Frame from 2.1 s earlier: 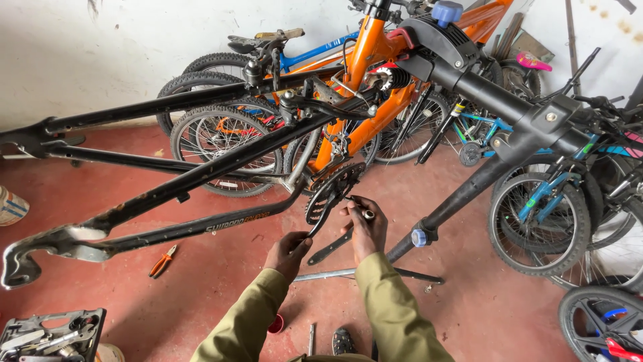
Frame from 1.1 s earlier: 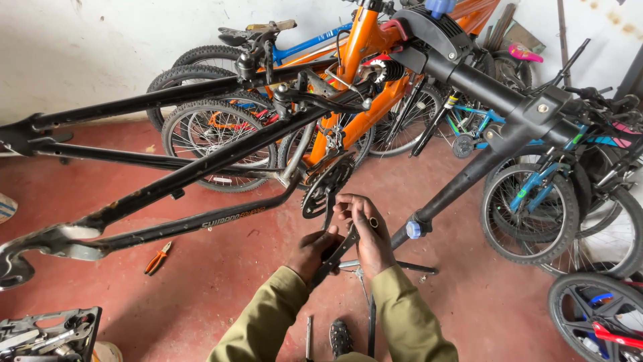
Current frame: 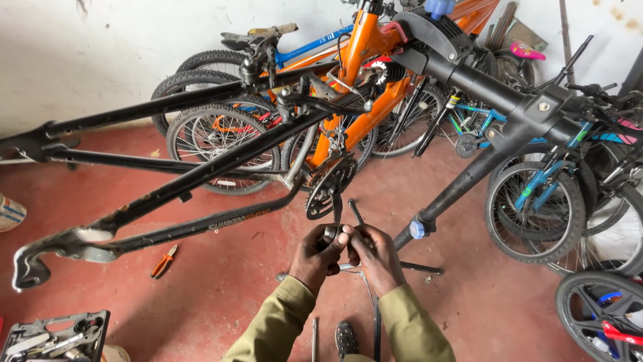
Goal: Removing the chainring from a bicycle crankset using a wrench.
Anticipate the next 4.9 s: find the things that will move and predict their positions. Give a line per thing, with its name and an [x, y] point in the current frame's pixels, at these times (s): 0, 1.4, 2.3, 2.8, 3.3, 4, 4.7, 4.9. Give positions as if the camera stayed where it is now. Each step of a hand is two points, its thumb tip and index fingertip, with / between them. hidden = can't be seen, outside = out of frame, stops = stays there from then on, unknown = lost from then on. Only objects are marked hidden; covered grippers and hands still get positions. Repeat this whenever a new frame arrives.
crank puller wrench with flat black handle: [334, 235] [351, 222] [356, 216] [351, 213] [368, 209] [361, 223] [369, 213] [365, 210]
left hand: [346, 236]/[344, 230] [347, 198]/[360, 200] [350, 204]/[358, 216] [345, 198]/[341, 200] [359, 206]/[348, 205] [353, 203]/[350, 191] [378, 225]/[372, 199] [371, 219]/[373, 204]
right hand: [345, 226]/[344, 247] [362, 224]/[357, 230] [366, 209]/[360, 208] [361, 217]/[354, 215] [381, 212]/[376, 209] [377, 221]/[369, 222] [385, 220]/[382, 233] [382, 216]/[383, 195]

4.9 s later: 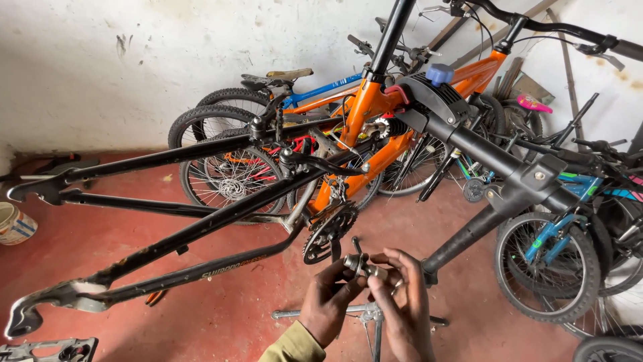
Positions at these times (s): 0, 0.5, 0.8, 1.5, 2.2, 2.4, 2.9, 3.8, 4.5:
crank puller wrench with flat black handle: [361, 267] [345, 267] [339, 263] [337, 263] [335, 264] [336, 265] [336, 264] stops
left hand: [366, 278]/[369, 261] [345, 276]/[338, 253] [340, 271]/[331, 262] [337, 270]/[325, 256] [335, 270]/[322, 260] [338, 273]/[326, 261] [340, 275]/[324, 261] stops
right hand: [377, 277]/[380, 254] [360, 263]/[361, 303] [350, 274]/[354, 269] [347, 275]/[351, 267] [344, 278]/[349, 266] [358, 260]/[349, 292] [358, 266]/[347, 267] [341, 273]/[343, 269] [352, 265]/[345, 272]

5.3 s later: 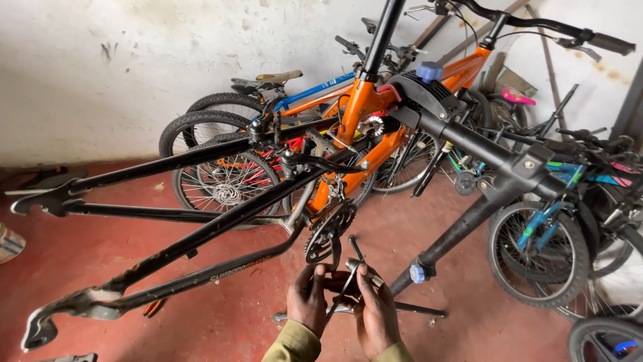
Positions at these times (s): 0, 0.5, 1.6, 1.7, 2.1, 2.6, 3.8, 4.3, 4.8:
crank puller wrench with flat black handle: [354, 274] [368, 298] [342, 284] [345, 287] [364, 261] [363, 259] [350, 248] [340, 249] [340, 244]
left hand: [321, 266]/[333, 269] [338, 265]/[334, 249] [308, 265]/[304, 287] [308, 266]/[305, 289] [312, 273]/[309, 292] [315, 273]/[311, 292] [308, 273]/[300, 289] stops
right hand: [362, 266]/[346, 261] [372, 291]/[361, 293] [357, 268]/[347, 269] [363, 265]/[342, 260] [344, 257]/[342, 237] [349, 258]/[342, 246] [351, 248]/[347, 244] [338, 254]/[339, 242] [330, 246]/[342, 234]

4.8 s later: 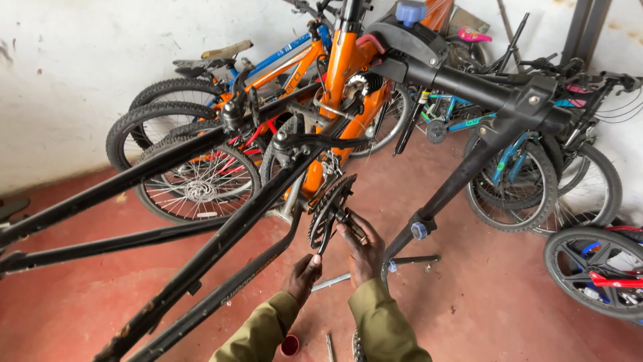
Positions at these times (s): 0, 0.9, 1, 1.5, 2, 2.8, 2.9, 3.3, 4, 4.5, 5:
left hand: [318, 256]/[314, 274] [317, 256]/[321, 270] [317, 255]/[321, 270] [315, 257]/[310, 265] [311, 259]/[324, 264] [312, 258]/[324, 267] [314, 257]/[326, 267] [313, 257]/[325, 266] [302, 268]/[311, 268] stops
right hand: [340, 227]/[347, 211] [337, 228]/[350, 216] [338, 227]/[350, 214] [341, 221]/[350, 220] [348, 208]/[347, 217] [352, 231]/[357, 213] [343, 237]/[353, 214] [356, 197]/[347, 220] [352, 219]/[345, 221] [369, 214]/[359, 195] [353, 260]/[334, 253]

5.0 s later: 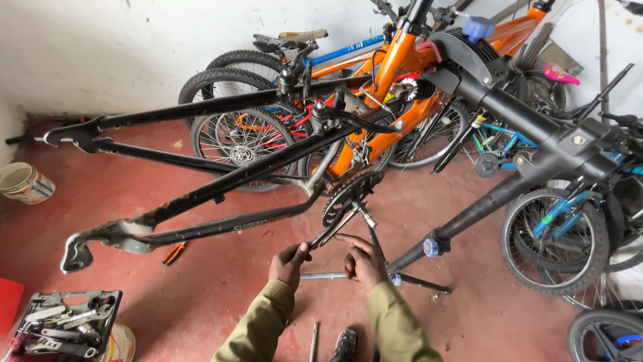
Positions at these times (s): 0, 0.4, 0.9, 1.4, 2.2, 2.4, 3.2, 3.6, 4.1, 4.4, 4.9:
crank puller wrench with flat black handle: [353, 213] [350, 214] [363, 203] [357, 213] [363, 203] [362, 206] [353, 213] [353, 215] [352, 210] [350, 213] [357, 216]
left hand: [306, 244]/[310, 246] [303, 244]/[308, 244] [302, 246]/[308, 246] [305, 245]/[310, 245] [304, 246]/[310, 246] [304, 245]/[310, 245] [304, 245]/[311, 244] [309, 229]/[310, 244] [310, 220]/[317, 243] [311, 217]/[315, 245] [314, 230]/[312, 244]
right hand: [351, 248]/[336, 236] [337, 235]/[334, 226] [377, 210]/[363, 194] [346, 238]/[359, 221] [376, 213]/[366, 186] [385, 215]/[376, 197] [365, 201]/[341, 226] [361, 205]/[338, 226] [361, 202]/[338, 208] [361, 204]/[342, 207] [334, 218]/[331, 221]

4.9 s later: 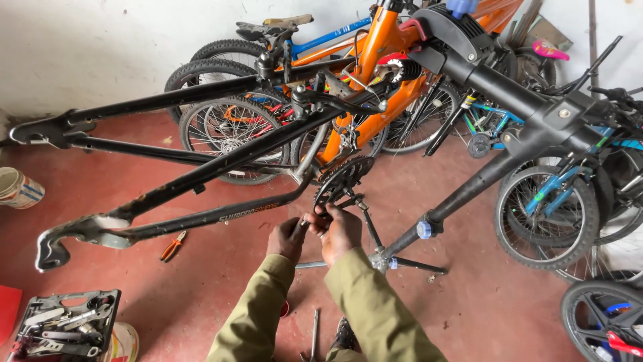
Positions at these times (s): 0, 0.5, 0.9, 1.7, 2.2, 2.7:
crank puller wrench with flat black handle: [351, 202] [357, 200] [360, 189] [359, 188] [364, 187] [367, 187]
left hand: [308, 218]/[307, 233] [312, 216]/[311, 227] [325, 213]/[302, 233] [333, 209]/[309, 228] [339, 206]/[316, 221] [334, 214]/[319, 227]
right hand: [328, 205]/[325, 208] [371, 208]/[374, 200] [375, 180]/[378, 176] [369, 177]/[381, 162] [378, 171]/[388, 162] [374, 179]/[369, 171]

